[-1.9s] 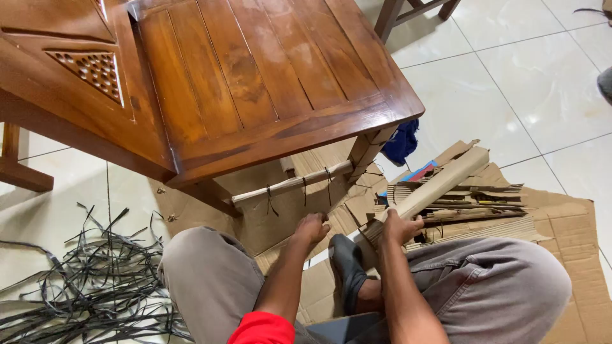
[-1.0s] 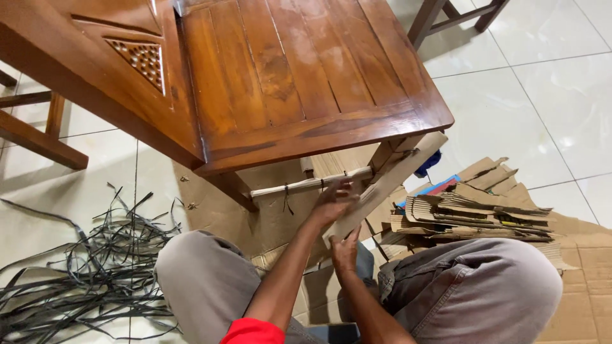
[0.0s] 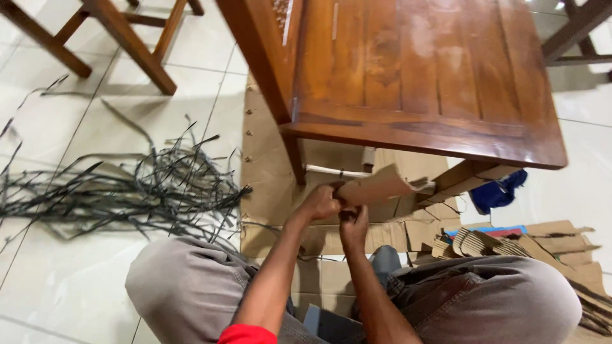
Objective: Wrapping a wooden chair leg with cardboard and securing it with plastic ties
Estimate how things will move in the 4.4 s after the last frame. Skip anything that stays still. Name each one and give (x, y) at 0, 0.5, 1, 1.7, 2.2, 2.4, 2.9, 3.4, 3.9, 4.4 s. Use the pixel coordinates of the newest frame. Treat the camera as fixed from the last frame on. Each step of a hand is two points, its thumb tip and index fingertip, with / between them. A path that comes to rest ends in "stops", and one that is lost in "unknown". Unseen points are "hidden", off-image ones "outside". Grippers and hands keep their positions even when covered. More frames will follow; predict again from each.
wooden chair with carved back: (368, 86) (368, 86) (368, 86) (368, 86) (372, 74) (372, 72) (380, 59) (375, 32) (359, 26) (354, 31)
curled cardboard strip: (368, 191) (297, 162) (296, 154) (295, 144) (293, 149) (294, 148) (304, 141) (319, 130) (329, 135) (347, 149)
large flat cardboard sheet: (320, 182) (320, 182) (320, 182) (320, 182) (320, 182) (320, 182) (333, 156) (328, 141) (320, 142) (316, 148)
left hand: (350, 202)/(344, 201) (276, 165)/(283, 158) (282, 138)/(288, 143) (313, 147)/(300, 126) (312, 148)/(297, 133) (312, 149)/(299, 133) (325, 137)/(311, 118) (346, 135)/(322, 112) (347, 142)/(333, 126) (370, 159)/(342, 136)
right hand: (341, 213)/(352, 203) (302, 185)/(310, 172) (306, 164)/(315, 168) (322, 159)/(326, 162) (412, 148)/(418, 147) (413, 151)/(425, 154) (412, 109)/(430, 121) (429, 63)/(431, 70) (440, 50)/(431, 58) (455, 48)/(443, 52)

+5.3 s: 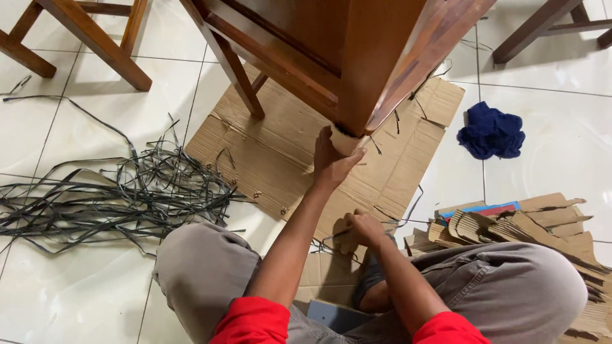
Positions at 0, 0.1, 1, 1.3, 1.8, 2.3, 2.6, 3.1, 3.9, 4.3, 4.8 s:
curled cardboard strip: (344, 145) (347, 146) (349, 148) (352, 149) (349, 149) (342, 161) (343, 161) (348, 154) stops
black plastic tie: (337, 234) (338, 235) (380, 192) (374, 192) (373, 180) (367, 161) (337, 148) (335, 159) (351, 162) (352, 161) (347, 171)
left hand: (368, 150)/(334, 126) (372, 153)/(337, 128) (378, 158)/(340, 130) (379, 161)/(343, 131) (351, 166)/(338, 132) (333, 133)/(337, 123) (332, 131)/(331, 129) (344, 153)/(338, 151) (358, 162)/(349, 161) (359, 162)/(352, 159) (355, 172)/(352, 170)
right hand: (347, 231)/(348, 224) (344, 235)/(346, 225) (384, 168)/(384, 172) (378, 150)/(377, 149) (349, 163)/(354, 136) (346, 157)/(352, 146) (348, 159)/(352, 147) (347, 153)/(356, 138) (359, 161)/(368, 151) (363, 168)/(363, 164) (358, 181)/(352, 183)

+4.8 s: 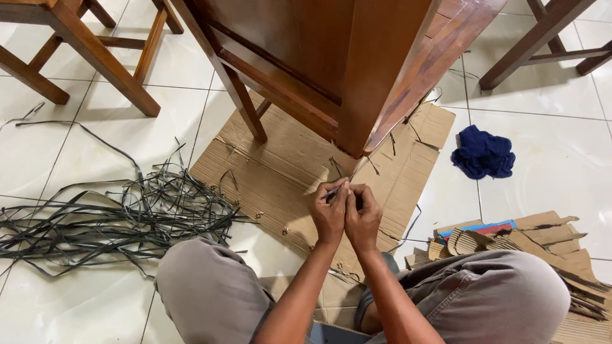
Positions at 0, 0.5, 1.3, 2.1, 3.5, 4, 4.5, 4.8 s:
left hand: (349, 184)/(346, 181) (347, 192)/(345, 187) (335, 197)/(340, 188) (337, 193)/(340, 191) (336, 181)/(336, 181) (342, 189)/(342, 180) (333, 183)/(333, 185) (327, 181)/(326, 177)
right hand: (352, 192)/(346, 194) (341, 201)/(340, 206) (339, 182)/(344, 185) (347, 191)/(344, 184) (351, 187)/(354, 181) (347, 188)/(344, 185) (356, 184)/(356, 177) (370, 173)/(371, 169)

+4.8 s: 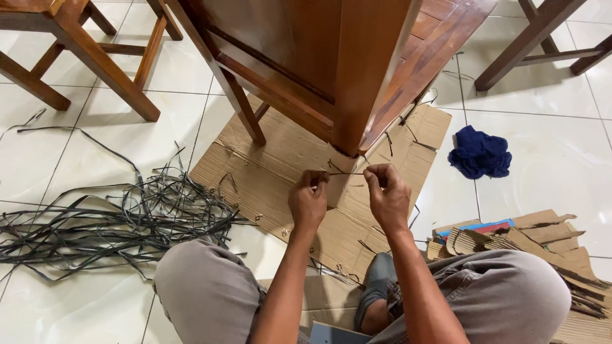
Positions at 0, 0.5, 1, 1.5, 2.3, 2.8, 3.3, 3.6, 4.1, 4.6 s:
left hand: (324, 182)/(323, 178) (336, 194)/(340, 191) (331, 182)/(335, 186) (323, 178)/(323, 175) (324, 193)/(333, 196) (342, 194)/(348, 193) (342, 201)/(346, 202) (338, 199)/(347, 202) (338, 198)/(344, 194) (331, 191)/(333, 189)
right hand: (367, 174)/(367, 170) (358, 191)/(354, 187) (370, 183)/(364, 182) (368, 179)/(364, 179) (366, 194)/(359, 191) (348, 204)/(343, 212) (343, 187)/(348, 188) (343, 187)/(347, 189) (347, 189)/(350, 188) (348, 183)/(348, 186)

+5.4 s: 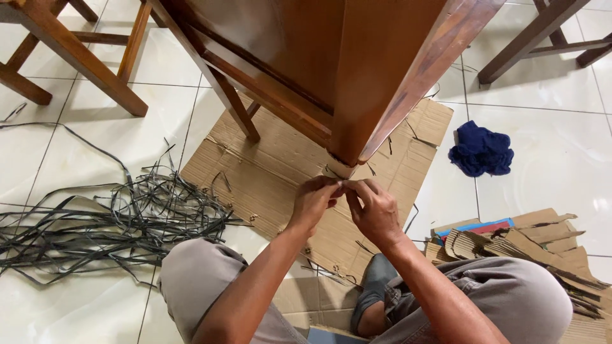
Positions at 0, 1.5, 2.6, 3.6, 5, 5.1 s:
black plastic tie: (364, 247) (364, 247) (364, 247) (362, 235) (371, 204) (369, 199)
left hand: (341, 183)/(341, 187) (337, 190)/(340, 190) (338, 180)/(335, 178) (331, 215)/(331, 213) (336, 181)/(326, 167) (334, 178)/(327, 168)
right hand: (348, 188)/(344, 187) (346, 189)/(344, 184) (355, 190)/(357, 187) (356, 238)/(357, 235) (374, 167)/(374, 168) (361, 162)/(362, 160)

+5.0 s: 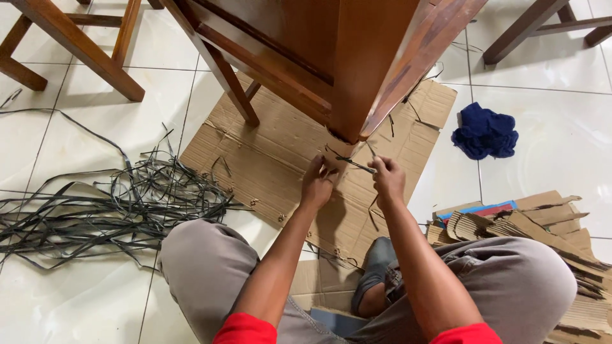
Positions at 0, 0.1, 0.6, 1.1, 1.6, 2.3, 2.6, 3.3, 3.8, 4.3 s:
black plastic tie: (374, 196) (372, 191) (349, 178) (330, 172) (312, 153) (317, 176) (321, 178) (330, 181) (333, 185) (337, 183)
left hand: (337, 173)/(327, 159) (335, 170)/(329, 159) (339, 168)/(334, 157) (326, 161)/(329, 151) (323, 155)/(325, 153) (326, 174)/(325, 174) (331, 177)/(329, 174) (341, 180)/(334, 177) (338, 179)/(332, 181) (337, 189)/(335, 186)
right hand: (376, 157)/(377, 159) (364, 153)/(364, 151) (345, 177)/(339, 162) (331, 174)/(336, 164) (329, 177)/(335, 169) (339, 181)/(341, 166) (338, 183)/(352, 169) (342, 181)/(347, 171) (341, 198)/(338, 191) (350, 190)/(346, 189)

